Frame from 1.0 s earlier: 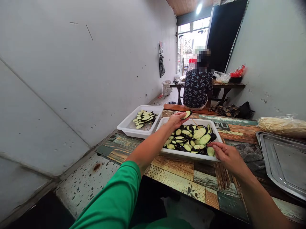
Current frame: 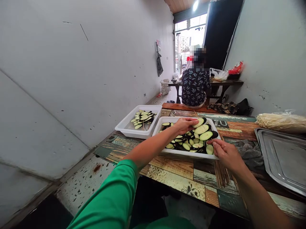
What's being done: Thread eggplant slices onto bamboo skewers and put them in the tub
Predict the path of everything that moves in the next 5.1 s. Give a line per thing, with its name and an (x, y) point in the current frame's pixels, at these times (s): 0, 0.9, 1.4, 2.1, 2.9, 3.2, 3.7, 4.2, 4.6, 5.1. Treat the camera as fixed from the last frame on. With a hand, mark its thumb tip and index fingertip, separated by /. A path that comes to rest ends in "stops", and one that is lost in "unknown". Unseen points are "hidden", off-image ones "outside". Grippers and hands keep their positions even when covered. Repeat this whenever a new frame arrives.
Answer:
bamboo skewer with eggplant slices: (203, 130) (214, 123) (215, 123) (214, 123) (211, 124) (200, 131) stops
eggplant slice: (199, 123) (212, 116) (212, 116) (211, 116) (208, 117) (195, 125) (197, 123) (194, 123) (193, 125) (194, 125)
eggplant slice: hidden hidden hidden (187, 126) (188, 124) (188, 118) (184, 118) (186, 113) stops
left hand: (200, 121)/(198, 120) (192, 142)/(200, 135) (187, 138)/(193, 133) (191, 127)/(190, 128) (189, 124)/(189, 124) (189, 118)/(186, 115) (186, 116)/(187, 111) (186, 113)/(184, 112) stops
right hand: (211, 142)/(206, 145) (220, 136)/(217, 137) (220, 136)/(217, 138) (219, 137)/(217, 138) (218, 138)/(215, 139) (210, 143)/(207, 146) stops

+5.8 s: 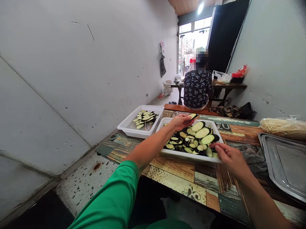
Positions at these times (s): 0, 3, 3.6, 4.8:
bamboo skewer with eggplant slices: (203, 134) (141, 121) hidden hidden
bamboo skewer: hidden (222, 138) (208, 135) (208, 137)
left hand: (192, 117)/(190, 116) (192, 140)/(195, 138) (191, 122)/(190, 122) (192, 120)/(191, 120)
right hand: (215, 146)/(209, 148) (237, 137)/(229, 138) (220, 147)/(214, 146) (219, 148)/(213, 147)

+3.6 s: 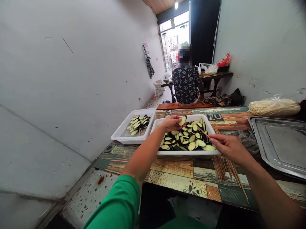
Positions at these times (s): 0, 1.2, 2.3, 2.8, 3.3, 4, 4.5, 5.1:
bamboo skewer: (199, 129) (200, 131) (200, 130) (200, 130) (200, 129) (203, 129) (209, 125) (209, 125)
eggplant slice: (182, 120) (183, 119) (186, 120) (187, 120) (189, 121) (203, 134) (211, 128) (210, 128)
left hand: (183, 119)/(182, 119) (184, 117)/(182, 117) (187, 118)/(187, 118) (188, 118)/(187, 118) (189, 120)/(189, 120) (205, 134)/(204, 133) (189, 129)/(188, 128) (194, 127)/(197, 123)
right hand: (211, 139)/(207, 139) (211, 141)/(206, 140) (212, 141)/(207, 142) (211, 141)/(206, 143) (211, 140)/(206, 141) (208, 138)/(206, 140) (214, 132)/(214, 133) (212, 132)/(213, 133)

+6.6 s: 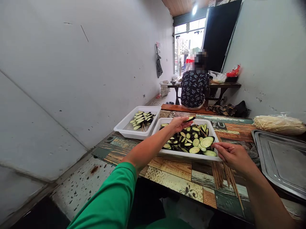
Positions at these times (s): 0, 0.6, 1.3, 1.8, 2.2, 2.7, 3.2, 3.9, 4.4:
bamboo skewer: (204, 135) (205, 135) (207, 133) (207, 133) (204, 137) (205, 137) (204, 136) (204, 135) (216, 127)
eggplant slice: (207, 142) (208, 142) (207, 139) (209, 139) (207, 143) (207, 144) (207, 142) (207, 142) (217, 133)
eggplant slice: (190, 119) (194, 121) (206, 132) (207, 131) (204, 136) (204, 136) (204, 135) (204, 134) (216, 126)
eggplant slice: hidden hidden hidden (192, 126) (191, 120) (193, 120) (193, 119) (197, 124) (212, 120)
left hand: (189, 118)/(190, 118) (194, 120)/(191, 121) (205, 127)/(200, 132) (194, 127)/(192, 126) (190, 120)/(189, 119) (193, 120)/(190, 120) (192, 119)/(189, 118) (201, 125)/(198, 125) (202, 138)/(200, 137)
right hand: (212, 145)/(211, 150) (214, 146)/(210, 149) (214, 143)/(210, 145) (215, 143)/(212, 145) (213, 146)/(210, 150) (213, 147)/(210, 149) (213, 147)/(210, 149) (213, 145)/(209, 147) (221, 139)/(217, 139)

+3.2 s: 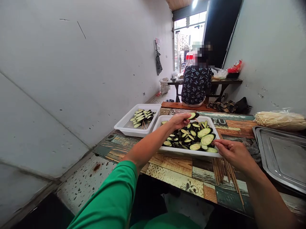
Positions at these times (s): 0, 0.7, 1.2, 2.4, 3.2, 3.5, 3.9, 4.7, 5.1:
bamboo skewer: (205, 133) (205, 132) (217, 123) (204, 134) (213, 127) (213, 126) (212, 126) (204, 133) (204, 133)
eggplant slice: (207, 139) (207, 139) (218, 130) (207, 141) (215, 134) (216, 133) (215, 133) (208, 140) (207, 140)
eggplant slice: (204, 132) (204, 131) (217, 123) (204, 133) (213, 127) (214, 126) (213, 126) (204, 133) (204, 133)
eggplant slice: (193, 116) (198, 121) (212, 116) (198, 129) (207, 121) (209, 120) (208, 120) (198, 129) (198, 129)
small eggplant slice: hidden hidden hidden (191, 118) (188, 127) hidden hidden hidden hidden
left hand: (192, 116)/(190, 116) (201, 122)/(199, 122) (202, 135)/(200, 134) (190, 118)/(189, 117) (188, 125)/(192, 125) (197, 133)/(199, 132) (198, 146)/(207, 143) (190, 117)/(189, 116) (189, 116)/(189, 115)
right hand: (214, 143)/(210, 146) (214, 142)/(210, 144) (222, 135)/(217, 136) (213, 143)/(210, 147) (218, 138)/(216, 139) (220, 138)/(217, 138) (219, 137)/(216, 139) (213, 142)/(210, 145) (213, 143)/(209, 146)

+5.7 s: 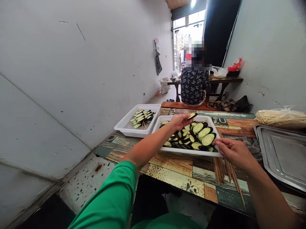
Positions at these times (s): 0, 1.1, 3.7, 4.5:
bamboo skewer: (204, 132) (206, 131) (136, 126) (136, 126)
eggplant slice: (208, 139) (209, 138) (140, 125) (140, 125)
eggplant slice: (204, 132) (206, 131) (136, 126) (136, 126)
eggplant slice: (198, 128) (200, 126) (132, 127) (132, 127)
eggplant slice: (192, 116) (199, 121) (128, 127) (128, 127)
bamboo skewer: hidden hidden (223, 143) (218, 124)
left hand: (190, 116)/(190, 115) (199, 121)/(197, 121) (188, 145)/(189, 139) (192, 129)/(185, 129)
right hand: (214, 142)/(211, 146) (214, 141)/(212, 147) (225, 153)/(227, 157) (227, 128)/(224, 131)

